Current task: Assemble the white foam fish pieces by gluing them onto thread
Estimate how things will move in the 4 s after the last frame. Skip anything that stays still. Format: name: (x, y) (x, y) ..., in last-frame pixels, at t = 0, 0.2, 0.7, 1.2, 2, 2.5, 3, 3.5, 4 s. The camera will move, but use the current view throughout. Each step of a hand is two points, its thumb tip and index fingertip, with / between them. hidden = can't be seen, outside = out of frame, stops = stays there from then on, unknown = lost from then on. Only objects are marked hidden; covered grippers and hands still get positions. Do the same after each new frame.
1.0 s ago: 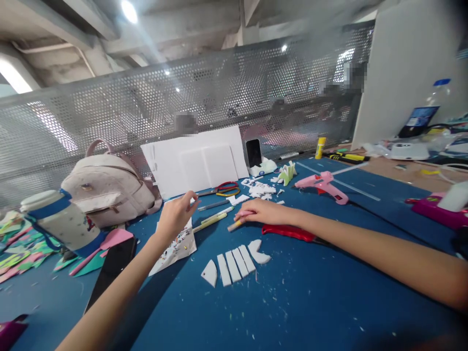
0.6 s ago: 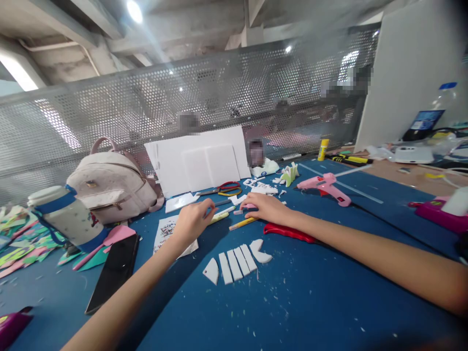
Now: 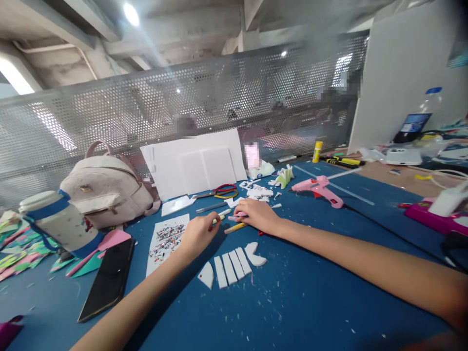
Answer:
right hand: (235, 219)/(233, 211) (234, 219)/(232, 212) (234, 219)/(232, 211) (231, 226)/(231, 220) (232, 215)/(231, 208) (232, 221)/(229, 213) (231, 228)/(228, 220) (230, 227)/(229, 221) (234, 210)/(233, 205)

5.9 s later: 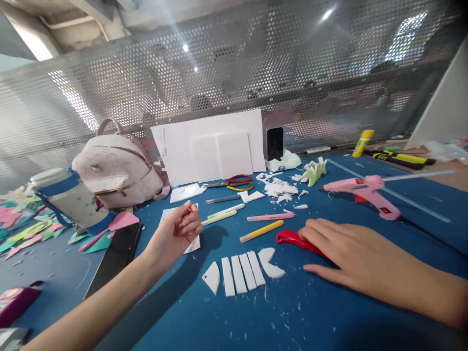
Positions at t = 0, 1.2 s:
left hand: (193, 202)/(192, 213) (219, 251)/(230, 257)
right hand: (306, 269)/(310, 249) (253, 255)/(248, 259)

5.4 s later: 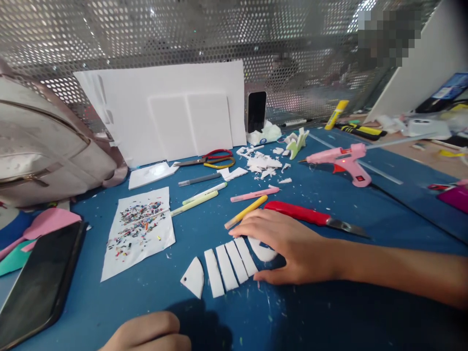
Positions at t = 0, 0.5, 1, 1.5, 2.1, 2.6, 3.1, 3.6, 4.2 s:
thin clear thread: hidden hidden (219, 312) (220, 269) (226, 309) (227, 303) (230, 305) (233, 307) (227, 290)
right hand: (255, 286)/(231, 237) (256, 283)/(233, 237) (269, 288)/(255, 280) (264, 260)/(259, 257) (262, 269)/(244, 255) (262, 264)/(251, 264) (266, 289)/(260, 281) (265, 283)/(262, 283) (264, 272)/(262, 270)

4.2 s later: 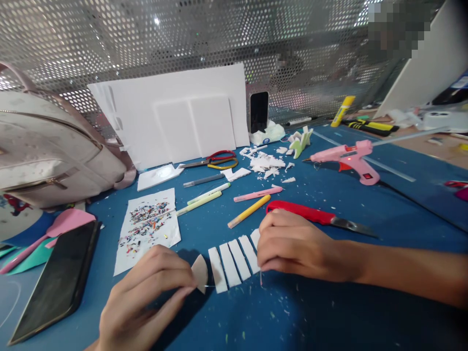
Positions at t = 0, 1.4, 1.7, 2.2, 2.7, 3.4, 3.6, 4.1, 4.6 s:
left hand: (187, 281)/(198, 288) (189, 279)/(201, 286) (188, 275)/(198, 281) (186, 267)/(198, 270) (185, 267)/(197, 268) (176, 279)/(197, 268) (176, 279)/(197, 269) (175, 280)/(197, 269) (180, 277)/(202, 268)
right hand: (264, 268)/(262, 266) (263, 274)/(258, 269) (263, 266)/(263, 266) (269, 243)/(267, 244) (270, 237)/(271, 243) (268, 234)/(270, 239) (267, 234)/(270, 238) (267, 234)/(270, 239) (270, 232)/(269, 239)

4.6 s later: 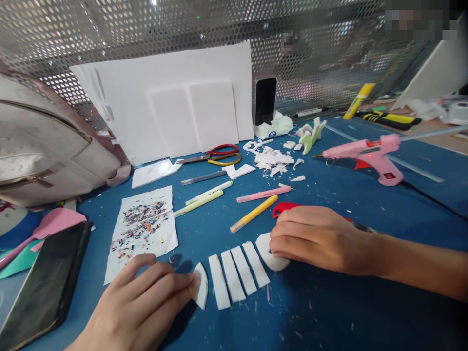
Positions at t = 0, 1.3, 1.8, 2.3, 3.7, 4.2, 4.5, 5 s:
pink hot glue gun: (371, 153) (375, 156) (391, 140) hidden (165, 310) hidden hidden hidden
white foam fish head: (200, 286) (191, 308) (189, 303) (188, 308) (187, 310) (188, 309) (189, 304) (186, 312)
left hand: (175, 296)/(201, 283) (164, 317)/(197, 302) (159, 316)/(194, 299) (161, 324)/(192, 307) (157, 333)/(185, 311) (161, 329)/(185, 308) (163, 325)/(185, 309) (153, 328)/(180, 312)
right hand: (282, 243)/(279, 251) (366, 165)/(372, 168) (368, 155)/(362, 166) unknown

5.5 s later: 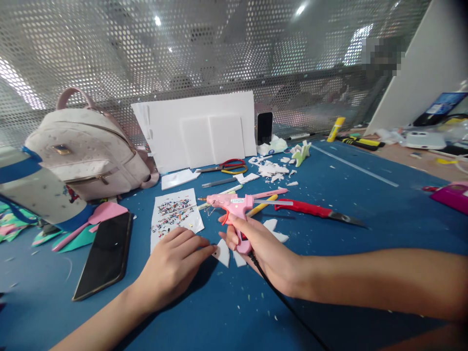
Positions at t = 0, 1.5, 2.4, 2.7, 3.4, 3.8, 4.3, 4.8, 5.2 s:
pink hot glue gun: (234, 206) (244, 194) (339, 183) (355, 182) (350, 182) stops
left hand: (203, 253)/(217, 250) (213, 248)/(218, 248) (227, 260)/(223, 232) (225, 260)/(223, 228) (226, 262)/(226, 226) (224, 259)/(222, 228) (215, 261)/(225, 254) stops
right hand: (228, 211)/(229, 227) (238, 197)/(246, 221) unknown

